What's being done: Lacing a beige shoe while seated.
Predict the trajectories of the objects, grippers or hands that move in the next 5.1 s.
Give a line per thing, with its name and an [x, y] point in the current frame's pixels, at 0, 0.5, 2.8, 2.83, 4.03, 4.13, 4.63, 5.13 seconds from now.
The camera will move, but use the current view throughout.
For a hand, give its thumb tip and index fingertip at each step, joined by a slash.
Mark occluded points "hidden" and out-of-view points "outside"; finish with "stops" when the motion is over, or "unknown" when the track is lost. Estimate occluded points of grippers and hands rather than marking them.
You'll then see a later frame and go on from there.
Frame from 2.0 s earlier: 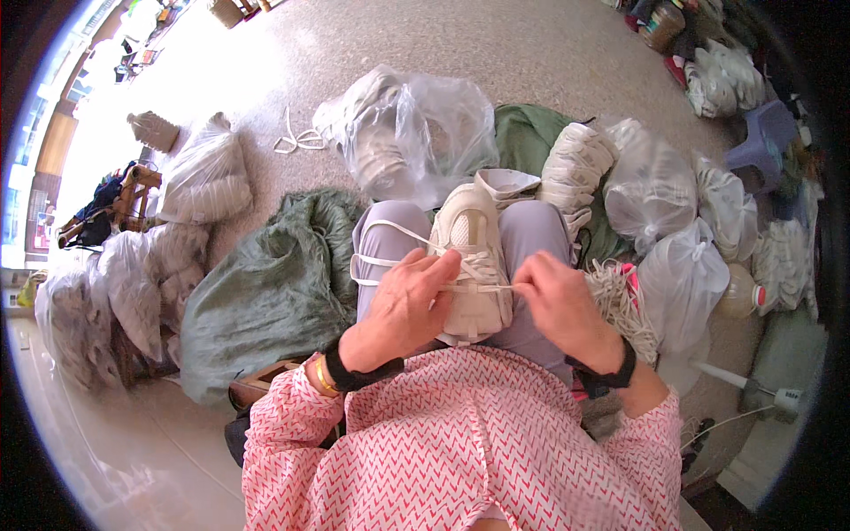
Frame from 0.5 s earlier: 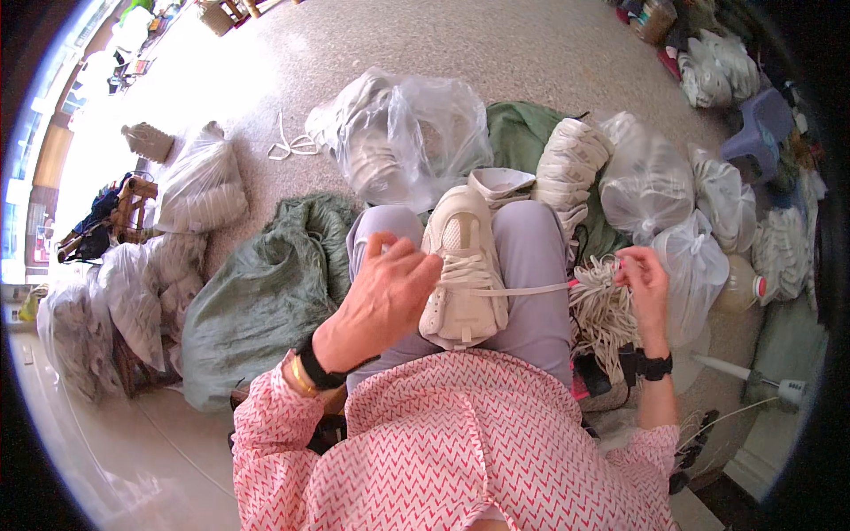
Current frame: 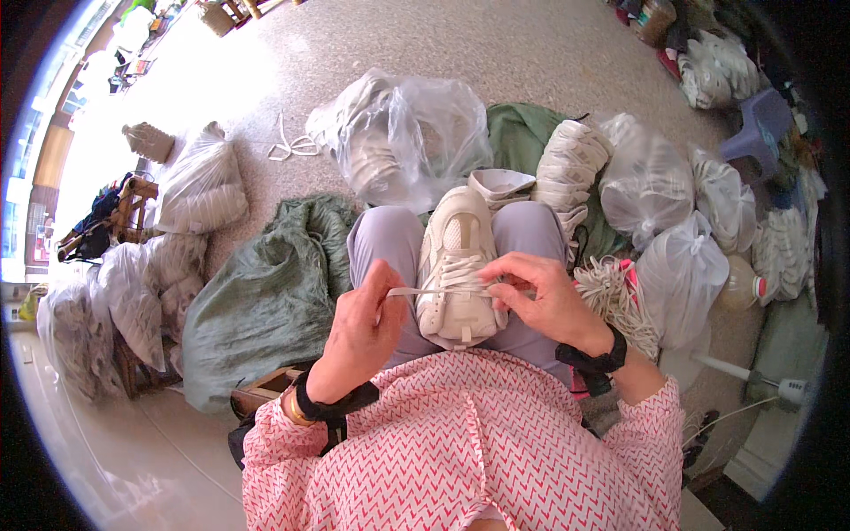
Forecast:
flat off-white shoelace: [458, 289] [452, 310] [467, 292] [466, 292] [428, 294] [428, 295] [461, 290] [462, 292]
left hand: [398, 299]/[397, 287] [401, 319]/[399, 317] [454, 303]/[449, 295] [454, 303]/[449, 294] [195, 297]/[191, 295] [187, 309]/[184, 308] [408, 320]/[412, 299] [398, 315]/[394, 309]
right hand: [497, 286]/[486, 277] [480, 310]/[485, 311] [489, 296]/[491, 293] [491, 296]/[493, 293] [497, 300]/[496, 284] [501, 295]/[496, 278] [515, 300]/[510, 285] [527, 296]/[523, 290]

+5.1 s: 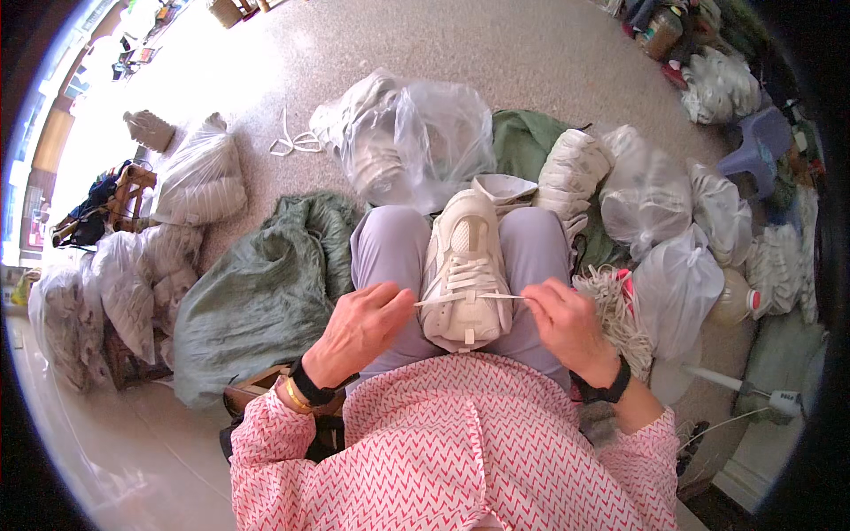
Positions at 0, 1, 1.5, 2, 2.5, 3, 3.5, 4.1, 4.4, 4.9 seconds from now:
flat off-white shoelace: [467, 295] [458, 293] [454, 294] [454, 295] [467, 289] [465, 280] stops
left hand: [401, 316]/[398, 309] [210, 277]/[202, 276] [188, 285]/[182, 286] [198, 264]/[195, 263] [321, 321]/[316, 318] [416, 302]/[409, 300] [415, 299]/[410, 295] [430, 299]/[424, 297] stops
right hand: [531, 301]/[528, 295] [673, 278]/[670, 268] [692, 276]/[691, 263] [642, 274]/[646, 286] [569, 301]/[557, 299] [510, 286]/[504, 279] [506, 289]/[503, 277] [509, 288]/[514, 284] [509, 291]/[520, 288] [510, 293]/[519, 291]

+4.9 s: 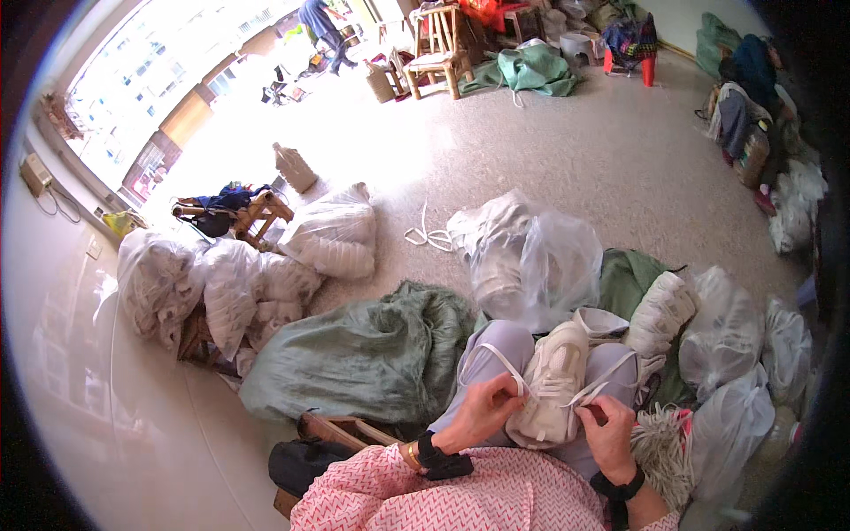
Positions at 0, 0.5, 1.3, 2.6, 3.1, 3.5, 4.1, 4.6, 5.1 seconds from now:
flat off-white shoelace: [550, 392] [549, 387] [551, 388] [552, 381] [552, 374] [554, 399] [550, 401] stops
left hand: [516, 399]/[512, 399] [516, 398]/[510, 398] [521, 399]/[520, 396] [527, 399]/[526, 389] [526, 399]/[524, 390] [528, 397]/[527, 387] [506, 391]/[502, 399] [443, 399]/[430, 406] [479, 402]/[480, 385]
right hand: [580, 410]/[588, 409] [580, 413]/[593, 412] [573, 419]/[580, 405] [572, 397]/[574, 392] [540, 401]/[541, 394] [588, 446]/[598, 441] [622, 427]/[621, 435] [659, 448]/[658, 458] [676, 447]/[674, 457]

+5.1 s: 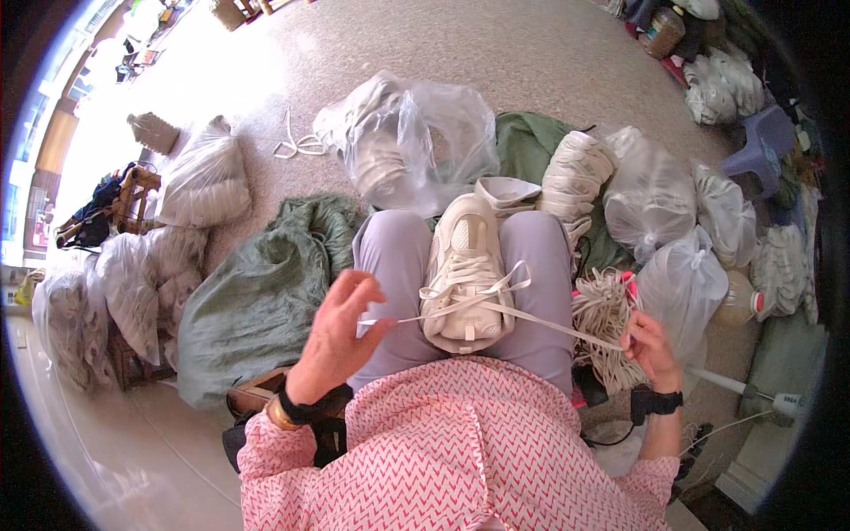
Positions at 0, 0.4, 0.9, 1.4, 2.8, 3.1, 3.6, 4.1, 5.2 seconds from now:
left hand: [388, 318]/[381, 300] [440, 302]/[433, 303] [437, 292]/[432, 284] [439, 310]/[431, 308] [330, 366]/[312, 366] [332, 351]/[315, 350] [336, 365]/[320, 360] [294, 322]/[284, 321] [216, 304]/[209, 302]
right hand: [635, 321]/[635, 332] [637, 319]/[636, 330] [653, 318]/[650, 326] [608, 294]/[610, 278] [537, 312]/[535, 304] [538, 314]/[539, 307] [537, 313]/[538, 307] [568, 307]/[568, 300] [658, 301]/[653, 293]

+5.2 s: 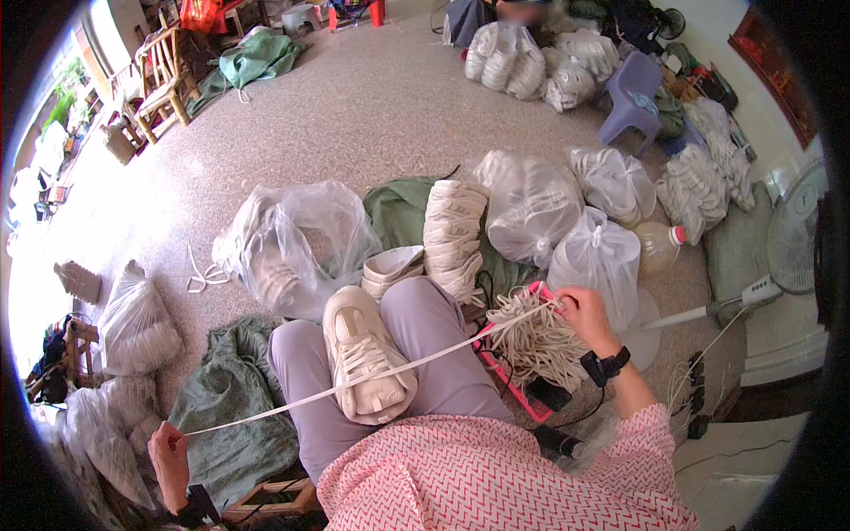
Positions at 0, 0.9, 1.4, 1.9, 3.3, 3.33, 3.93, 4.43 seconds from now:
flat off-white shoelace: [372, 376] [368, 369] [369, 366] [370, 366] [369, 365] [369, 365] [365, 363] [350, 361]
left hand: [180, 442]/[174, 441] [209, 402]/[208, 403] [329, 408]/[322, 410] [330, 397]/[323, 402] [347, 385]/[336, 388] [347, 385]/[336, 387] [346, 386]/[339, 384] [356, 397]/[346, 388]
right hand: [563, 296]/[556, 292] [510, 281]/[501, 287] [414, 358]/[407, 352] [407, 355]/[404, 350] [409, 369]/[405, 358] [409, 369]/[404, 357] [402, 372]/[395, 360] [364, 390]/[363, 382]

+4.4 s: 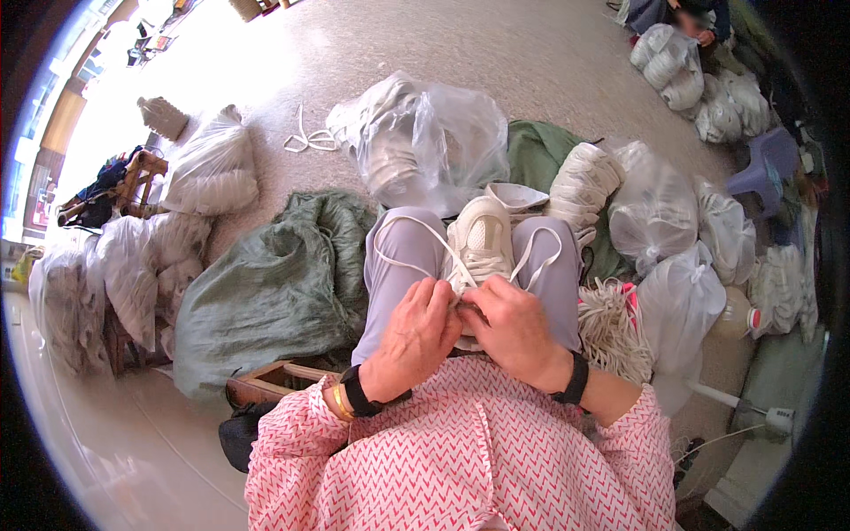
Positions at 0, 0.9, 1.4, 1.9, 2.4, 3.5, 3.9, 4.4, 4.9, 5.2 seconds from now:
flat off-white shoelace: [466, 273] [498, 295] [497, 301] [482, 307] [476, 297] [484, 301] stops
left hand: [452, 313]/[448, 300] [461, 297]/[458, 291] [470, 306]/[464, 305] [376, 303]/[365, 289] [441, 289]/[442, 283] [439, 316]/[423, 297] [423, 319]/[423, 315] [375, 321]/[367, 318] [317, 322]/[311, 319] [352, 262]/[344, 271]
right hand: [466, 309]/[469, 301] [548, 303]/[554, 301] [570, 303]/[573, 314] [571, 322]/[577, 304] [506, 315]/[505, 306] [545, 311]/[555, 299] [547, 320]/[548, 309] [598, 308]/[597, 300] [610, 314]/[611, 309] [592, 286]/[591, 297]

